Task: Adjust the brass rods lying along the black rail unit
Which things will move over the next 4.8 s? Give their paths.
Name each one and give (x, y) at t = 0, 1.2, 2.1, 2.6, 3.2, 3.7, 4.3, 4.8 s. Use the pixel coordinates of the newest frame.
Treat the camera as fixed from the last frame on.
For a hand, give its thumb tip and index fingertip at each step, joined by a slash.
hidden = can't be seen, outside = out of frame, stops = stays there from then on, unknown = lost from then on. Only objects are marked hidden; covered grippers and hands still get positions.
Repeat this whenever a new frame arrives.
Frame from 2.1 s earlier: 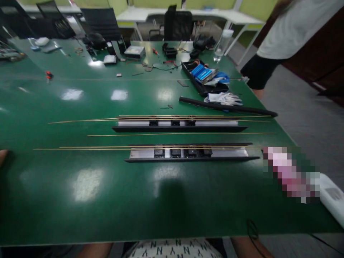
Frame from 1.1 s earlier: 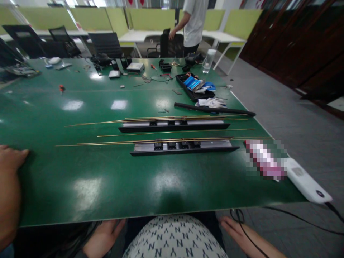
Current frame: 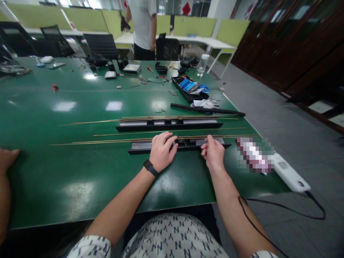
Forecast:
left hand: (176, 145)/(176, 138) (171, 147)/(172, 136) (170, 146)/(170, 137) (170, 146)/(170, 136) (171, 143)/(169, 133) stops
right hand: (208, 133)/(206, 139) (210, 134)/(208, 139) (211, 134)/(209, 139) (211, 134)/(209, 140) (209, 131)/(208, 136) (207, 129)/(205, 132) (207, 128)/(204, 133) (207, 129)/(202, 134)

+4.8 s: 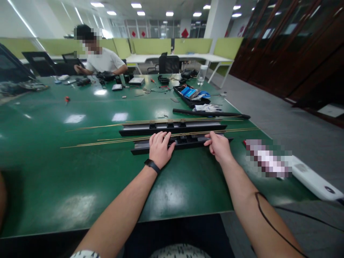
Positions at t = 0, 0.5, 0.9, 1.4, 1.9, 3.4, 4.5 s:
right hand: (210, 130)/(206, 136) (208, 136)/(204, 142) (209, 142)/(205, 147) stops

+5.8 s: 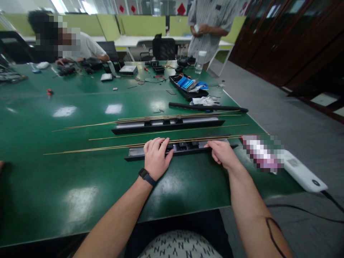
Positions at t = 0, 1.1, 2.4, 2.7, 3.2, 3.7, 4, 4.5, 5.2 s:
long thin brass rod: (158, 144) (157, 144) (166, 142) (161, 143) (159, 143) (157, 144) (156, 144) (154, 144) (152, 144)
right hand: (208, 142)/(204, 148) (212, 138)/(209, 141) (216, 137)/(216, 138) (208, 137)/(207, 140) stops

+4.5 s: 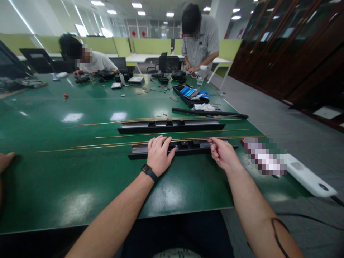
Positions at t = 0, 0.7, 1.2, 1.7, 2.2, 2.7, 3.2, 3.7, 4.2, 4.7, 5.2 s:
long thin brass rod: (157, 143) (155, 142) (151, 142) (150, 143) (147, 144) (148, 143) (146, 144) (145, 143) (149, 141) (160, 141) (161, 140)

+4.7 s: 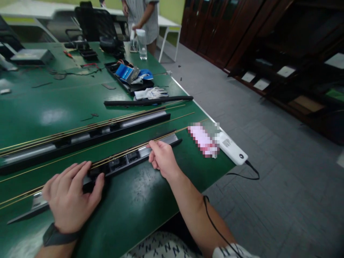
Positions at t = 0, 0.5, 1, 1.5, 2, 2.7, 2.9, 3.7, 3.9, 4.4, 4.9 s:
long thin brass rod: (62, 182) (63, 180) (61, 181) (57, 182) (53, 185) (58, 181) stops
right hand: (149, 140)/(147, 147) (149, 141)/(146, 147) (150, 141)/(147, 147) (150, 139)/(148, 146) (150, 140)/(150, 146) (150, 140)/(151, 143) (150, 141)/(151, 143) (151, 141)/(152, 145) (151, 140)/(152, 144) (150, 140)/(152, 143) (154, 138)/(156, 142)

